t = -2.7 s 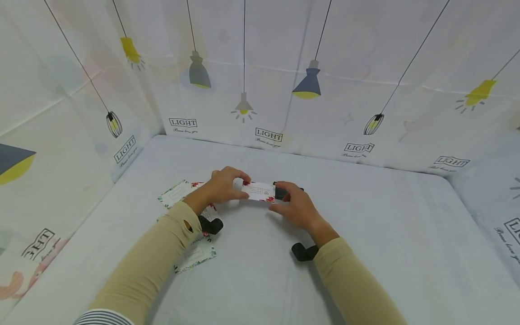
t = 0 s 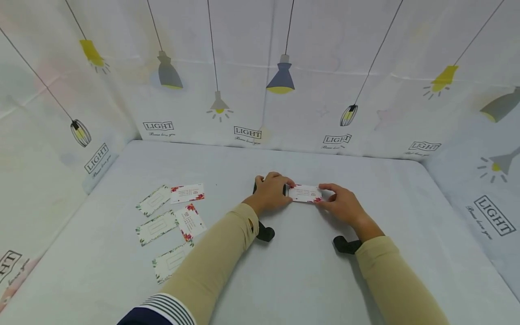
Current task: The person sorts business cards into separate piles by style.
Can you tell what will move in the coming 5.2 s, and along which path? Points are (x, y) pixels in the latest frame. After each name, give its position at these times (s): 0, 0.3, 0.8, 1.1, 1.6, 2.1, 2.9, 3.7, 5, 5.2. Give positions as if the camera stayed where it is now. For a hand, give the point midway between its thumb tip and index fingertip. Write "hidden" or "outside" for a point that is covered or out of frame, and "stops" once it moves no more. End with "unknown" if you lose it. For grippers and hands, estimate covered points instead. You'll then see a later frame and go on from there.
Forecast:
white card with red flowers: (306, 193) (304, 193) (303, 194) (304, 193) (302, 195) (289, 199) stops
white card with red flowers: (187, 193) (187, 193) (187, 193) (187, 193) (187, 193) (187, 193) (187, 193) (185, 193) (221, 207) (225, 207)
left hand: (299, 191) (298, 191) (297, 191) (297, 191) (296, 190) (267, 187) (195, 190) (188, 190) (223, 202) (227, 203)
right hand: (323, 194) (322, 194) (322, 194) (321, 195) (321, 193) (299, 192) (256, 201) (252, 204) (247, 206) (247, 206)

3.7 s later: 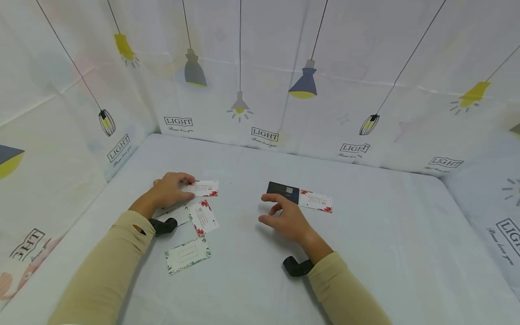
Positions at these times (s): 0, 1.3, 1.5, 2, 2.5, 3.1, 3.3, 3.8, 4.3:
white card with red flowers: (202, 189) (239, 205) (243, 206) (257, 205) (277, 205) (308, 202) (313, 202) (319, 200) (317, 200)
left hand: (203, 187) (238, 202) (242, 203) (254, 203) (271, 203) (301, 201) (306, 200) (313, 197) (312, 197)
right hand: (267, 206) (261, 207) (261, 207) (274, 205) (294, 206) (324, 205) (328, 205) (334, 202) (333, 202)

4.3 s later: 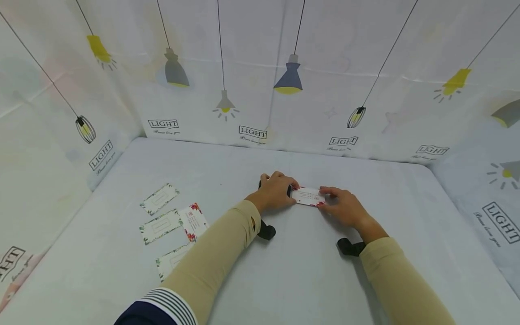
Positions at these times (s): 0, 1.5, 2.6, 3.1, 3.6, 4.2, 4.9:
white card with red flowers: (193, 221) (193, 221) (193, 221) (189, 223) (198, 223) (203, 224) (206, 225)
left hand: (303, 194) (288, 187) (192, 206) (201, 210) (213, 210) (217, 212) (211, 218)
right hand: (324, 197) (321, 195) (237, 220) (228, 223) (228, 224) (221, 225) (231, 220)

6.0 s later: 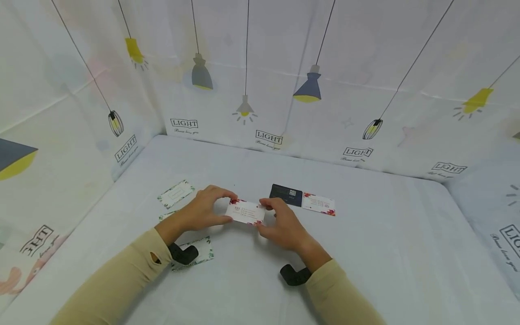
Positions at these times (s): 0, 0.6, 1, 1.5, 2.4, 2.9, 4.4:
white card with red flowers: (245, 212) (277, 210) (300, 208) (316, 204) stops
left hand: (243, 207) (272, 205) (294, 204) (309, 201) (315, 200) (314, 199) (270, 197)
right hand: (265, 212) (297, 211) (316, 211) (332, 206) (337, 204) (337, 204) (308, 208)

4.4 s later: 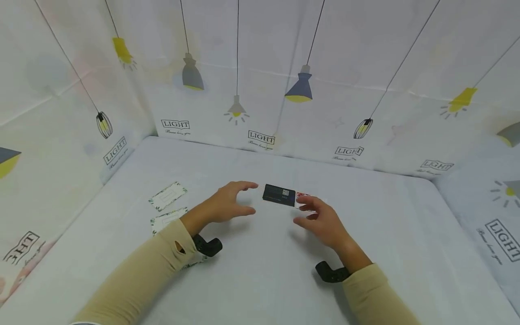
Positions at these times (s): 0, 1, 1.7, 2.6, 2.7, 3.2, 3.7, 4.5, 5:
white card with green leaf border: (198, 259) (198, 259) (189, 255) (201, 236) (203, 234) (210, 223) (220, 212) (236, 190) (239, 187)
left hand: (263, 197) (207, 231) (194, 246) (200, 236) (201, 234) (206, 220) (217, 207) (233, 187) (238, 184)
right hand: (301, 208) (237, 226) (215, 240) (224, 230) (226, 228) (234, 220) (244, 211) (257, 193) (260, 189)

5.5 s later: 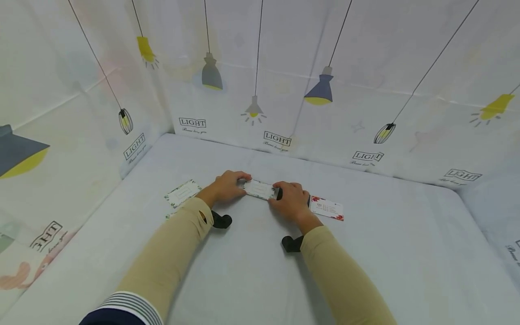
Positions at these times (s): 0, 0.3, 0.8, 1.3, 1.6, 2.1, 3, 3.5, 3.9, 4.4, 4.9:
white card with green leaf border: (171, 217) (171, 217) (171, 217) (171, 217) (171, 217) (171, 217) (183, 223) (185, 222) (184, 220) (185, 220) (189, 221)
left hand: (255, 185) (256, 185) (258, 186) (256, 184) (245, 187) (217, 200) (183, 221) stops
right hand: (277, 191) (279, 191) (281, 192) (281, 192) (274, 192) (259, 201) (251, 210) stops

